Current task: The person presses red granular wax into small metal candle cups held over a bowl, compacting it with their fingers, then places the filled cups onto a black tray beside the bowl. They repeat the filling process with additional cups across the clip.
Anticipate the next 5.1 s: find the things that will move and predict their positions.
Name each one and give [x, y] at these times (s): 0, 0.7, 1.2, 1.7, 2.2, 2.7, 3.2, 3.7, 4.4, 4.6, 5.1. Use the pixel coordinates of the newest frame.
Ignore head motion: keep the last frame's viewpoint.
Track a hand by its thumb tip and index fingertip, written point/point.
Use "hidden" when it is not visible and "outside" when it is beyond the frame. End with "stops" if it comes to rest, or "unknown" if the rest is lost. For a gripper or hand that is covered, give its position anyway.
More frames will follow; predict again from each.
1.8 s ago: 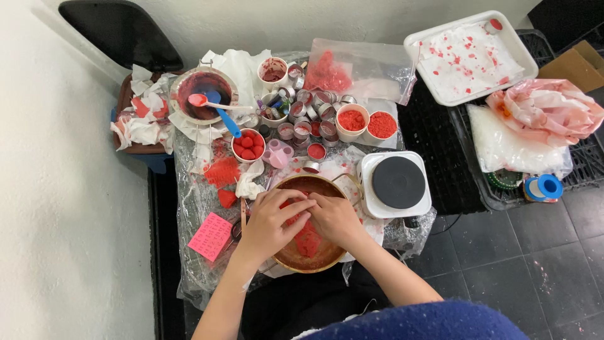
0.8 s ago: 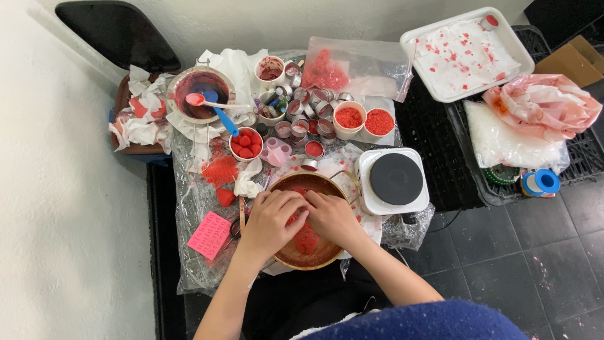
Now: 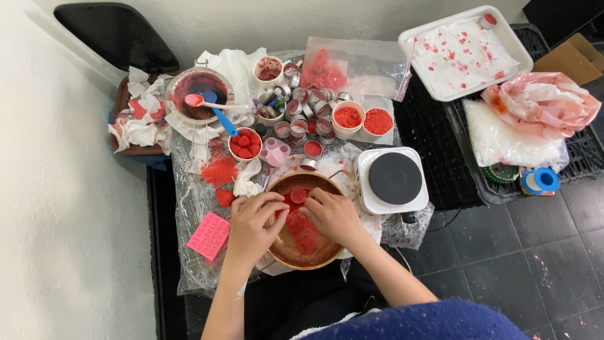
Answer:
crumpled white tissue: [246, 179] [248, 182] [266, 193] [294, 207] [287, 200] [290, 213] [190, 217] [118, 117] hidden hidden hidden
left hand: [287, 212]/[284, 208] [248, 201]/[237, 180] [261, 209]/[254, 196] [298, 225]/[301, 216] [293, 222]/[291, 206] [298, 234]/[292, 222] [198, 231]/[182, 214] [152, 145]/[124, 122] [181, 169]/[162, 150] [220, 191]/[207, 170] [270, 218]/[261, 199]
right hand: [302, 211]/[309, 206] [308, 207]/[300, 185] [287, 216]/[283, 200] [301, 225]/[291, 207] [301, 226]/[297, 208] [307, 213]/[304, 208] [228, 242]/[202, 208] [151, 129]/[140, 119] [175, 145]/[154, 125] [231, 135]/[217, 114] [313, 231]/[309, 219]

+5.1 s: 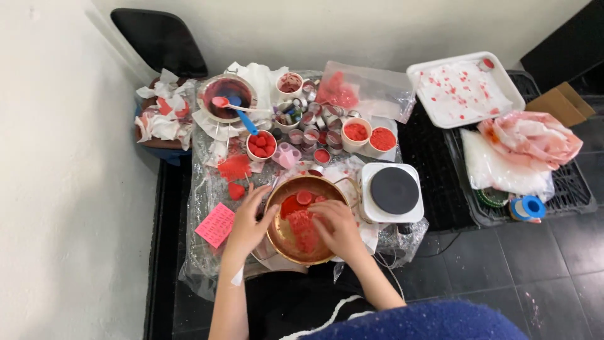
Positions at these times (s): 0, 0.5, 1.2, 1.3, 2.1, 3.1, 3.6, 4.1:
left hand: [276, 207]/[268, 188] [280, 207]/[277, 187] [278, 204]/[276, 186] [276, 203]/[275, 186] [243, 198]/[227, 188] [266, 211]/[257, 194] [302, 204]/[291, 180] [313, 207]/[309, 186]
right hand: [315, 221]/[312, 209] [323, 213]/[318, 199] [316, 214]/[316, 202] [316, 214]/[316, 203] [336, 224]/[337, 214] [315, 165]/[319, 145] [324, 185]/[308, 175] [327, 194]/[309, 185]

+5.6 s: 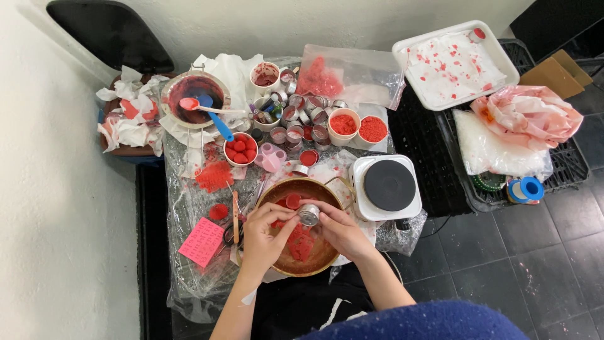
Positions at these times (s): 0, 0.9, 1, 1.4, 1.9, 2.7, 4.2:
small metal candle cup: [309, 214] [304, 218] [303, 218] [302, 219] [293, 221] [215, 222] [272, 212]
left hand: [296, 219]/[292, 216] [305, 226]/[291, 215] [303, 226]/[290, 218] [300, 224]/[290, 218] [289, 231]/[283, 209] [226, 223]/[218, 203] [280, 218]/[270, 202]
right hand: [321, 213]/[303, 202] [314, 226]/[301, 205] [312, 226]/[299, 206] [312, 225]/[298, 207] [304, 226]/[295, 203] [236, 195]/[240, 191] [290, 216]/[286, 212]

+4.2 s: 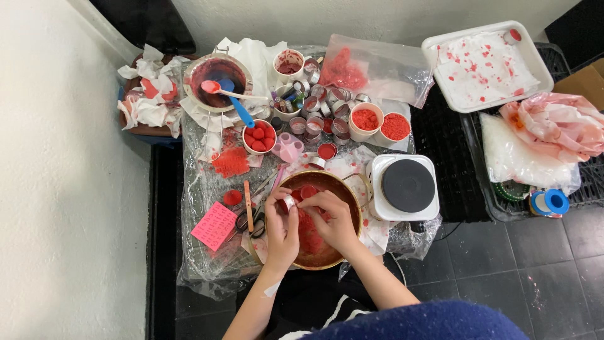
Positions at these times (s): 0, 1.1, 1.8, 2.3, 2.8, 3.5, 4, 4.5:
left hand: [295, 209]/[286, 192] [293, 212]/[286, 195] [284, 206]/[285, 189] [283, 205]/[287, 193] [294, 209]/[295, 197] [300, 212]/[300, 201] stops
right hand: [306, 208]/[302, 204] [315, 199]/[308, 194] [304, 208]/[311, 210] [312, 204]/[312, 193] [319, 199]/[318, 190] [310, 204]/[306, 197] [309, 206]/[306, 200] [310, 208]/[307, 203]

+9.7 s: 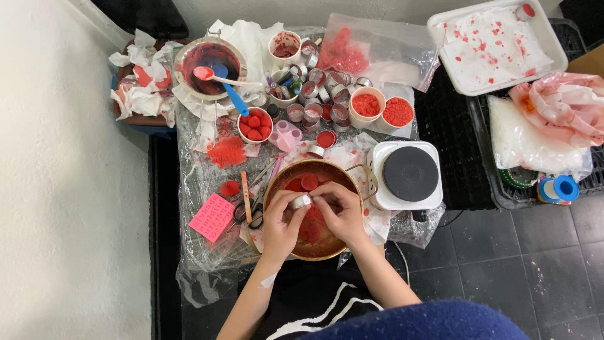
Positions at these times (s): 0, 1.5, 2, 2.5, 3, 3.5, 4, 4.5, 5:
small metal candle cup: [300, 201] [297, 199] [299, 200] [301, 199] [299, 198] [300, 198] [293, 196] [285, 196] [290, 194]
left hand: [309, 206]/[305, 195] [304, 204]/[300, 193] [304, 206]/[303, 192] [305, 206]/[302, 192] [304, 206]/[301, 191] [306, 206]/[302, 190] [300, 203]/[295, 189] [292, 203]/[286, 191] [294, 203]/[288, 189]
right hand: [316, 199]/[314, 194] [320, 196]/[317, 192] [315, 198]/[312, 192] [312, 200]/[309, 195] [312, 197]/[309, 192] [311, 198]/[308, 193] [311, 199]/[307, 193] [304, 203]/[306, 195] [316, 193]/[312, 191]

